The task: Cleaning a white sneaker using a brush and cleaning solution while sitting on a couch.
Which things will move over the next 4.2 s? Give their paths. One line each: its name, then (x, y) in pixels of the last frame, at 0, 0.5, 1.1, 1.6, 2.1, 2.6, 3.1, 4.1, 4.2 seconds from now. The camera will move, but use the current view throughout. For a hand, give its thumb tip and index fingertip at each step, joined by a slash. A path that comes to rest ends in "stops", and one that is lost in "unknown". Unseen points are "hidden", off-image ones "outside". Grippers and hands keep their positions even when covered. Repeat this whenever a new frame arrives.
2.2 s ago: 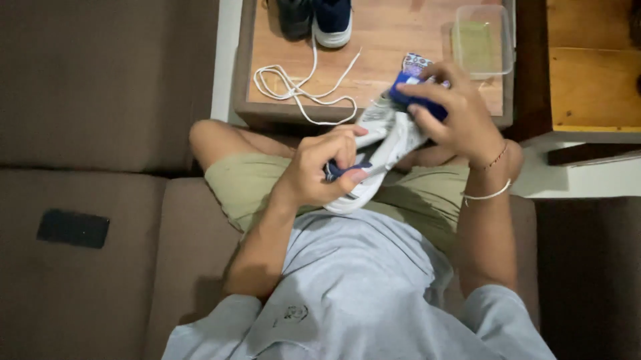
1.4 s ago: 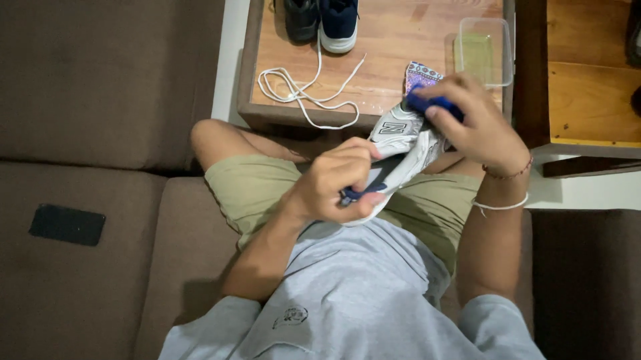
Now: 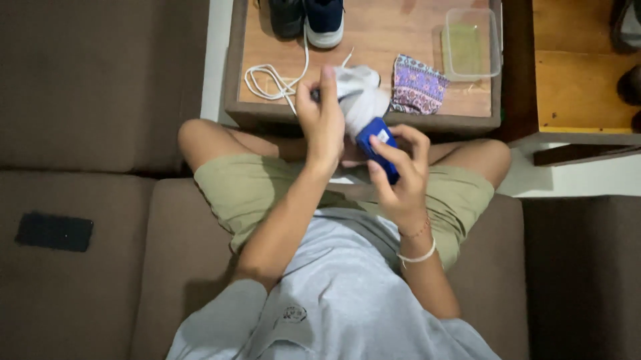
white sneaker with N logo: (356, 98) (360, 72) (364, 64) (363, 45) (358, 79) (373, 79) (379, 82) (381, 90) (380, 92)
blue shoe brush: (379, 148) (401, 83) (407, 45) (411, 43) (436, 63) (425, 73) (415, 85) (410, 101) (426, 96)
left hand: (328, 71)/(329, 89) (349, 68)/(353, 62) (350, 84)/(355, 24) (372, 80)/(350, 15) (324, 87)/(298, 69) (306, 89)/(293, 104) (328, 95)/(308, 99) (336, 108)/(329, 95) (328, 109)/(319, 95)
right hand: (374, 160)/(375, 136) (392, 93)/(395, 69) (402, 53)/(405, 26) (405, 53)/(426, 16) (427, 69)/(444, 39) (402, 80)/(420, 47) (400, 91)/(421, 59) (394, 112)/(406, 91) (415, 104)/(428, 84)

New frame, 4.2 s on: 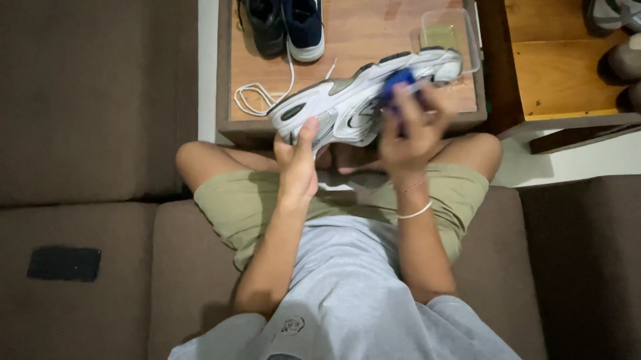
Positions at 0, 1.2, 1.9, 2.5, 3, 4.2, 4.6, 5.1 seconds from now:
white sneaker with N logo: (361, 98) (349, 88) (359, 94) (366, 91) (349, 98) (352, 91) (370, 89) (354, 103)
blue shoe brush: (402, 98) (357, 111) (450, 79) (417, 91) (391, 103) (369, 118) (361, 117) (439, 87)
left hand: (312, 119)/(303, 107) (331, 122)/(284, 106) (302, 111)/(284, 120) (304, 116)/(308, 113) (320, 126)/(280, 116) (302, 119)/(280, 108) (312, 115)/(297, 116) (308, 125)/(302, 111)
right hand: (392, 107)/(402, 87) (343, 126)/(339, 110) (426, 90)/(456, 66) (401, 105)/(410, 86) (381, 117)/(382, 96) (357, 127)/(354, 111) (349, 125)/(350, 110) (422, 96)/(446, 75)

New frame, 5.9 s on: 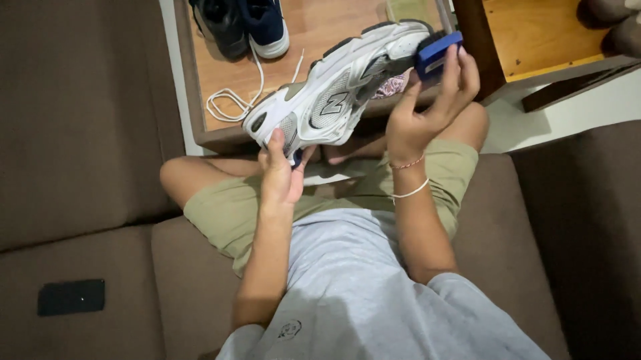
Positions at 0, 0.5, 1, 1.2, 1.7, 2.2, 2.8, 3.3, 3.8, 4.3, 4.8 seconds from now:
white sneaker with N logo: (339, 88) (318, 91) (283, 97) (268, 94) (296, 106) (311, 89) (300, 44) (258, 89) (248, 105) (253, 108) (270, 98)
blue shoe brush: (438, 56) (341, 92) (301, 109) (313, 99) (312, 101) (351, 73) (341, 10) (281, 82) (264, 98) (286, 96) (296, 85)
left hand: (277, 125)/(283, 123) (280, 121)/(269, 119) (272, 112)/(227, 101) (265, 112)/(217, 89) (308, 127)/(271, 108) (306, 121)/(315, 54) (300, 77)/(271, 37) (273, 100)/(235, 91) (272, 119)/(235, 104) (281, 120)/(242, 101) (264, 121)/(249, 101)
right hand: (419, 70)/(451, 48) (343, 114)/(339, 86) (306, 120)/(288, 114) (320, 113)/(302, 101) (319, 113)/(299, 104) (354, 90)/(355, 67) (343, 17)/outside (288, 93)/(278, 63) (267, 113)/(252, 85) (283, 105)/(275, 78) (291, 103)/(280, 72)

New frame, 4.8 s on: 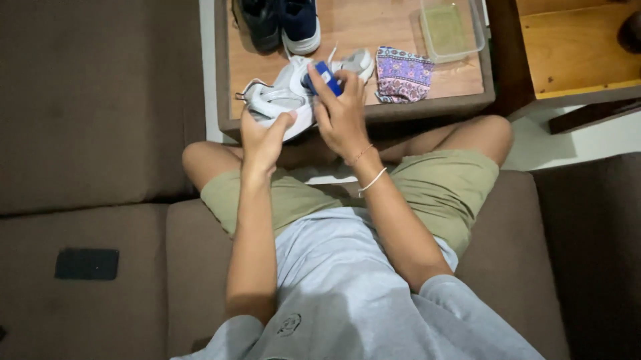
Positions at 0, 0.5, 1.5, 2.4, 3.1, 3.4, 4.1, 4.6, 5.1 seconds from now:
white sneaker with N logo: (298, 92) (319, 82) (325, 86) (335, 81) (341, 101) (339, 117) (344, 124) (348, 118) (332, 119)
blue shoe brush: (324, 82) (345, 79) (372, 72) (382, 90) (417, 73) (415, 66) (391, 69) (429, 72) (400, 73)
left hand: (290, 113)/(278, 93) (303, 110)/(259, 95) (303, 133)/(273, 114) (315, 125)/(270, 97) (319, 165)/(282, 130) (294, 161)/(299, 157) (316, 175)/(323, 174) (311, 167)/(315, 163) (303, 177)/(291, 157)
right hand: (317, 99)/(311, 68) (329, 105)/(321, 73) (364, 87)/(364, 50) (368, 104)/(369, 69) (409, 82)/(415, 49) (411, 91)/(406, 51) (380, 85)/(373, 50) (419, 78)/(418, 48) (392, 87)/(388, 55)

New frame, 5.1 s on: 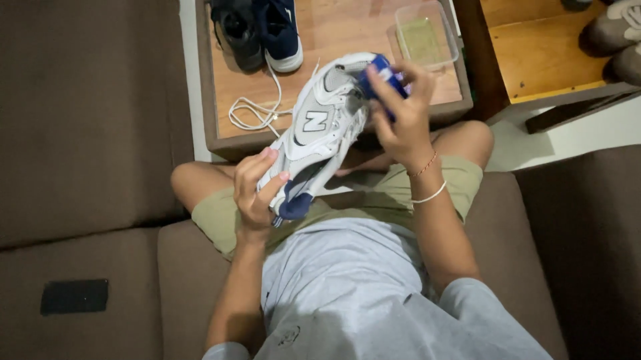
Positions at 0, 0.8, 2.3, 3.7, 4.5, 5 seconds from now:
white sneaker with N logo: (320, 132) (309, 120) (309, 121) (309, 100) (326, 114) (325, 119)
blue shoe brush: (383, 85) (359, 119) (382, 96) (326, 150) (327, 142) (343, 135)
left hand: (296, 191)/(283, 171) (291, 179)/(247, 151) (294, 173)/(254, 146) (294, 152)/(252, 137) (313, 165)/(275, 141) (308, 165)/(272, 138)
right hand: (376, 98)/(370, 69) (346, 133)/(343, 107) (369, 101)/(379, 76) (318, 160)/(309, 150) (319, 156)/(314, 139) (335, 147)/(331, 133)

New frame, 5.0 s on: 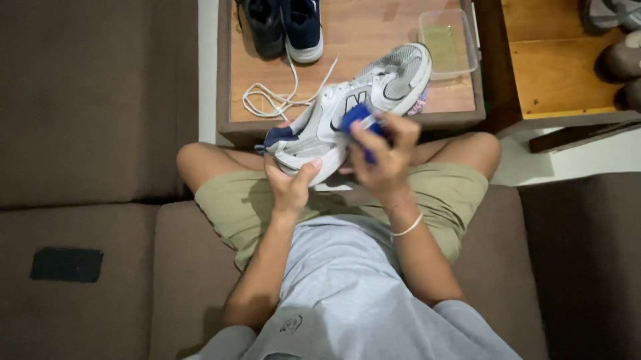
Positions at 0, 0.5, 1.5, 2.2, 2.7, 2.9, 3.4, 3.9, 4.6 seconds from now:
white sneaker with N logo: (348, 112) (344, 112) (344, 119) (335, 122) (339, 113) (341, 108) (345, 109) (343, 95) (337, 107)
blue shoe brush: (365, 130) (364, 127) (418, 99) (432, 87) (391, 116) (339, 145) (371, 125) (358, 141) (414, 98)
left hand: (325, 156)/(291, 126) (330, 152)/(286, 126) (319, 163)/(282, 128) (306, 169)/(274, 131) (318, 163)/(281, 129) (316, 155)/(283, 127) (311, 152)/(279, 123) (302, 140)/(268, 117) (290, 153)/(261, 123)
right hand: (354, 141)/(354, 127) (352, 139)/(355, 122) (406, 106)/(411, 91) (422, 93)/(431, 74) (376, 121)/(383, 105) (326, 159)/(323, 147) (363, 135)/(366, 122) (345, 153)/(345, 145) (397, 102)/(403, 89)

